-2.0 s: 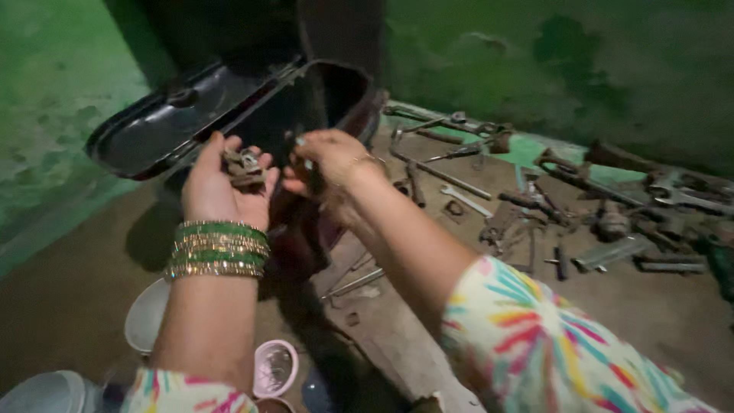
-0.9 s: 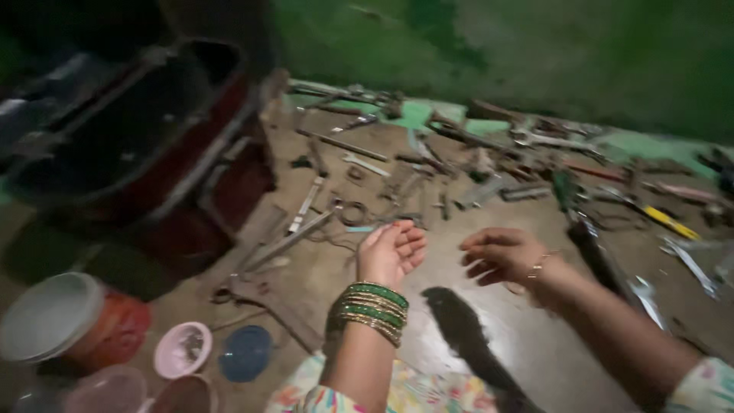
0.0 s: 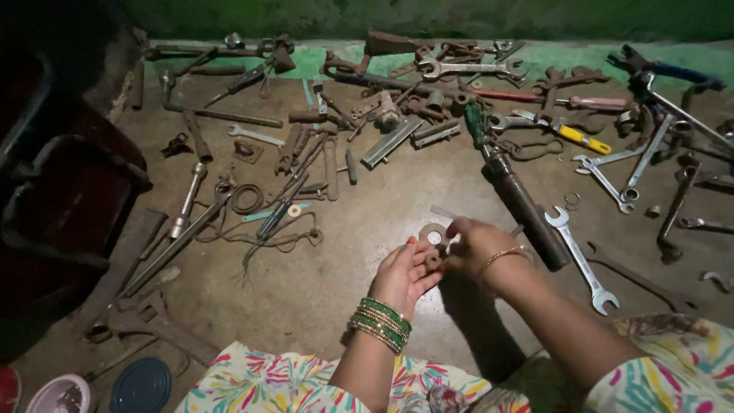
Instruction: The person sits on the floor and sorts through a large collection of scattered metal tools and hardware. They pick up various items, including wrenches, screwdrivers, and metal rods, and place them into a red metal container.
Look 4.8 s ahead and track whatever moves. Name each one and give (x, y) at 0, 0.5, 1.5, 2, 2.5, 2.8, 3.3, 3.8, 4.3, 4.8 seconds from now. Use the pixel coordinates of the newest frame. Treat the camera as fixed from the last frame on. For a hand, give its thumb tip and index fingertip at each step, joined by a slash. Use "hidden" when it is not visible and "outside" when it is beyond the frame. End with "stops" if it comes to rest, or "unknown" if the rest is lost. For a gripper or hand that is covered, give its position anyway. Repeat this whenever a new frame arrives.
large rusty washer: (432, 235) (432, 235) (441, 248) (407, 258) (401, 254) (387, 246) (407, 245) (409, 249) (404, 245) (390, 234)
small round rusty nut: (432, 263) (425, 258) (398, 259) (406, 258) (401, 253) (386, 245) (407, 245) (408, 250) (404, 245) (391, 233)
thick metal pipe with eye end: (524, 212) (524, 212) (524, 212) (510, 190) (460, 191) (393, 207) stops
short rusty rod: hidden hidden (524, 226) (524, 226) (524, 226) (524, 226) (518, 221) (404, 260) (405, 251) (389, 247)
thin silver ring spanner: hidden hidden hidden hidden (515, 187) (515, 187) (515, 187) (471, 185) (443, 195) (443, 195)
flat grey metal strip: (450, 215) (450, 215) (450, 215) (450, 215) (450, 215) (450, 215) (450, 215) (450, 215) (450, 215) (438, 229)
left hand: (410, 241)/(427, 245) (411, 242)/(421, 244) (385, 236)/(406, 238) (386, 234)/(409, 239) (381, 234)/(402, 233) (366, 230)/(383, 226) (382, 229)/(408, 223) (383, 231)/(408, 228) (376, 229)/(402, 223) (360, 219)/(384, 212)
right hand: (449, 264)/(454, 238) (475, 248)/(480, 235) (440, 264)/(445, 238) (505, 212)/(514, 193) (456, 220)/(474, 187) (439, 225)/(444, 192) (502, 227)/(525, 218) (467, 224)/(471, 211) (469, 244)/(478, 229) (451, 249)/(455, 236)

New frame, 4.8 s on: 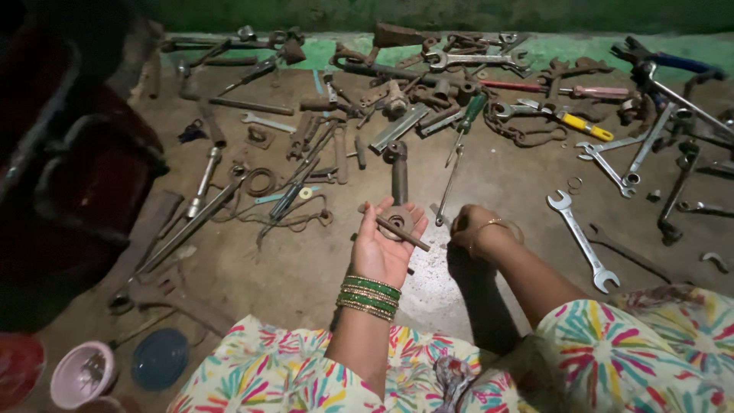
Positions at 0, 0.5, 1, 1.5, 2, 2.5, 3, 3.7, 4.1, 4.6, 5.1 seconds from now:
large rusty washer: (396, 223) (300, 249) (273, 271) (300, 271) (306, 271) (267, 255) hidden hidden hidden hidden hidden
small round rusty nut: (396, 223) (300, 249) (273, 271) (300, 271) (306, 271) hidden hidden hidden hidden hidden hidden
short rusty rod: (396, 228) (271, 290) (233, 316) (278, 302) (290, 301) (216, 287) outside hidden hidden hidden hidden
flat grey metal strip: (442, 213) (395, 286) (384, 318) (379, 331) (399, 320) (250, 300) outside hidden hidden hidden hidden
tangled rusty wire: (278, 219) (278, 219) (278, 219) (278, 219) (278, 219) (278, 219) (278, 219) (278, 219) (278, 219) (260, 236) (294, 205)
left hand: (367, 209)/(390, 203) (256, 237)/(290, 228) (229, 261)/(260, 249) (271, 252)/(293, 251) (278, 250)/(300, 249) (223, 239)/(257, 231) outside (188, 207)/(218, 197) (263, 234)/(266, 230) (289, 253)/(290, 227) (273, 221)/(286, 223)
right hand: (453, 241)/(457, 230) (434, 261)/(443, 251) (431, 269)/(447, 266) (428, 274)/(443, 258) (430, 258)/(448, 259) (334, 208)/(338, 190) outside (313, 193)/(308, 187) (337, 235)/(339, 212) (303, 256)/(296, 241) (328, 202)/(322, 188)

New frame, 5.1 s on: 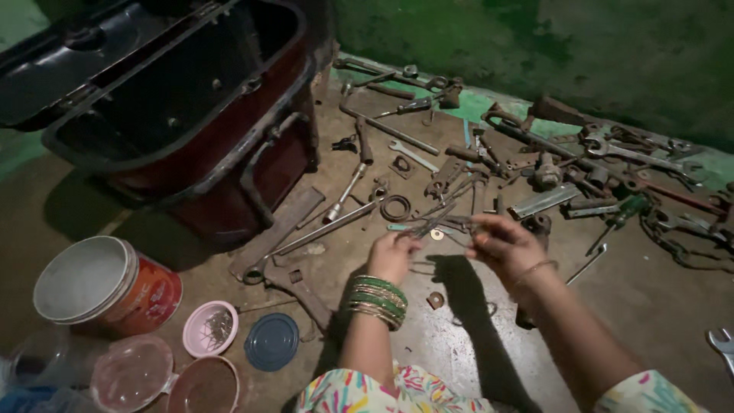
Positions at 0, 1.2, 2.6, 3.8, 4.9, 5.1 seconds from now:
tangled rusty wire: (442, 229) (434, 256) (431, 231) hidden hidden hidden
left hand: (412, 237)/(420, 242) (427, 248)/(434, 240) (422, 232)/(435, 241) (138, 108)/(125, 101) (430, 240)/(434, 240) (423, 235)/(430, 236)
right hand: (476, 238)/(472, 222) (439, 255)/(438, 229) (440, 221)/(433, 224) (201, 93)/(214, 57) (475, 231)/(485, 223) (468, 231)/(470, 225)

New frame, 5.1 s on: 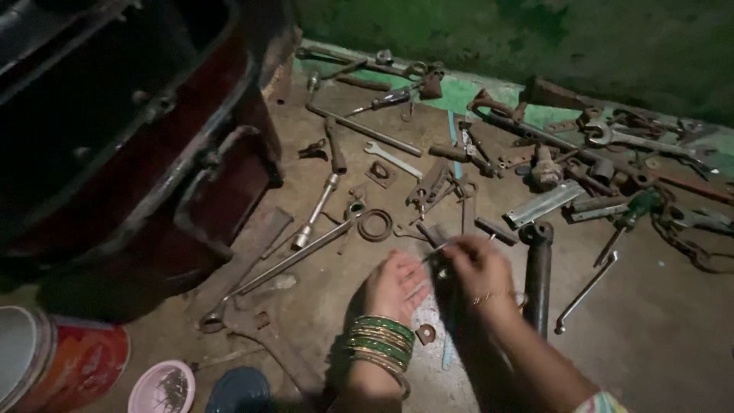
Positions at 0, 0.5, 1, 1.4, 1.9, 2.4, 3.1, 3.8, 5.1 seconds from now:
short dark metal bar: (495, 232) (492, 229) (399, 281) (403, 279) (406, 281) (396, 280) (384, 275) (356, 274) hidden
small silver pin: (434, 254) (419, 295) (389, 285) (398, 281) hidden hidden hidden hidden hidden
short rusty open-end spanner: (429, 186) (429, 186) (429, 186) (429, 186) (429, 186) (435, 202) (427, 236) (448, 230) (448, 230)
left hand: (398, 257)/(408, 256) (397, 259)/(403, 262) (369, 253)/(386, 254) (371, 252)/(390, 252) (364, 251)/(391, 251) (360, 252)/(381, 253) (346, 251)/(368, 249) (328, 251)/(335, 253) outside
right hand: (449, 253)/(451, 244) (499, 242)/(488, 224) (457, 209)/(443, 190) (467, 215)/(459, 202) (433, 249)/(431, 236) (448, 215)/(439, 201) (444, 216)/(448, 214) (398, 253)/(400, 240) (146, 191)/(141, 134)

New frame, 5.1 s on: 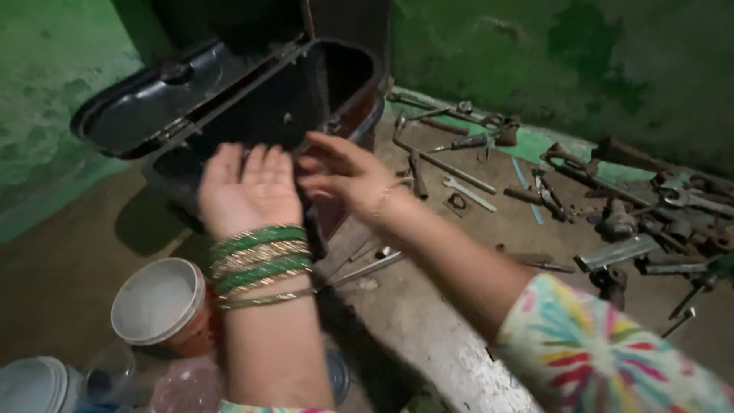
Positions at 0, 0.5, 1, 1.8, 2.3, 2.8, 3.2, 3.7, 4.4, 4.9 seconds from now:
large dark metal ring: (451, 242) (451, 242) (453, 254) (378, 262) hidden hidden hidden hidden hidden hidden
silver socket wrench: (403, 224) (403, 224) (403, 224) (403, 224) (439, 266) (435, 271) (432, 276) (427, 284) stops
square rusty plate with ring: (456, 203) (456, 203) (456, 203) (456, 203) (456, 203) (456, 203) (456, 203) (455, 201) (381, 115) hidden
left hand: (225, 147)/(240, 135) (394, 272)/(398, 266) (392, 263)/(395, 261) (381, 259)/(371, 257) (402, 258)/(403, 249) (468, 253)/(469, 254) (423, 241)/(428, 243) (414, 237)/(421, 237) (332, 170)/(336, 161) (261, 157)/(259, 155)
right hand: (319, 182)/(314, 142) (465, 280)/(467, 280) (473, 270)/(461, 256) (438, 255)/(423, 245) (470, 231)/(462, 227) (465, 197)/(459, 210) (451, 235)/(438, 222) (458, 224)/(451, 214) (382, 138)/(387, 120) (302, 163)/(286, 136)

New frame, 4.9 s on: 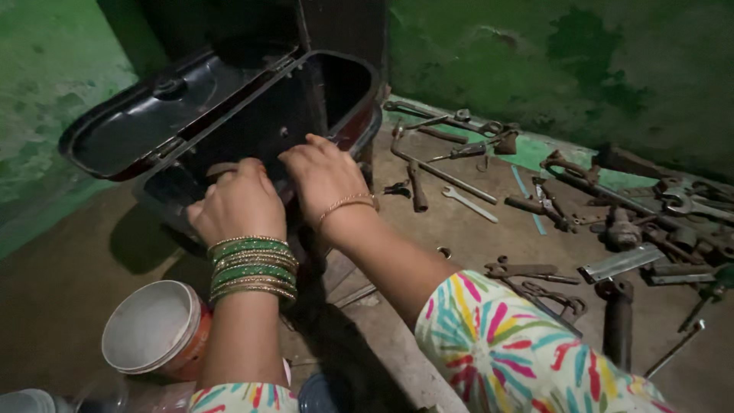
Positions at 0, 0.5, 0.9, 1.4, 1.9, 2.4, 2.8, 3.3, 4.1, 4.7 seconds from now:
dark blue-handled screwdriver: (550, 315) (550, 315) (550, 315) (550, 315) (559, 269) (547, 292) (549, 324) stops
short rusty open-end spanner: (522, 271) (522, 271) (522, 271) (522, 271) (522, 271) (522, 271) (533, 264) (544, 299) (546, 344) (546, 344)
small cream washer: (522, 304) (522, 304) (522, 304) hidden hidden hidden hidden hidden hidden (502, 305)
thin rusty file: (550, 278) (550, 278) (550, 278) (550, 278) (550, 278) (550, 278) (550, 278) (550, 278) (522, 254) (492, 246)
left hand: (258, 175)/(256, 172) (468, 254)/(458, 248) (605, 349)/(600, 343) (534, 304)/(550, 284) (535, 284)/(537, 267) (525, 297)/(513, 281) (517, 271)/(524, 264) (529, 303)/(526, 296) (503, 282)/(496, 277) (501, 303)/(494, 296)
right hand: (301, 180)/(284, 153) (502, 320)/(485, 276) (708, 372)/(692, 358) (665, 363)/(654, 356) (657, 365)/(645, 350) (652, 365)/(636, 349) (647, 365)/(633, 353) (643, 363)/(630, 349) (648, 362)/(631, 346) (602, 367)/(595, 354)

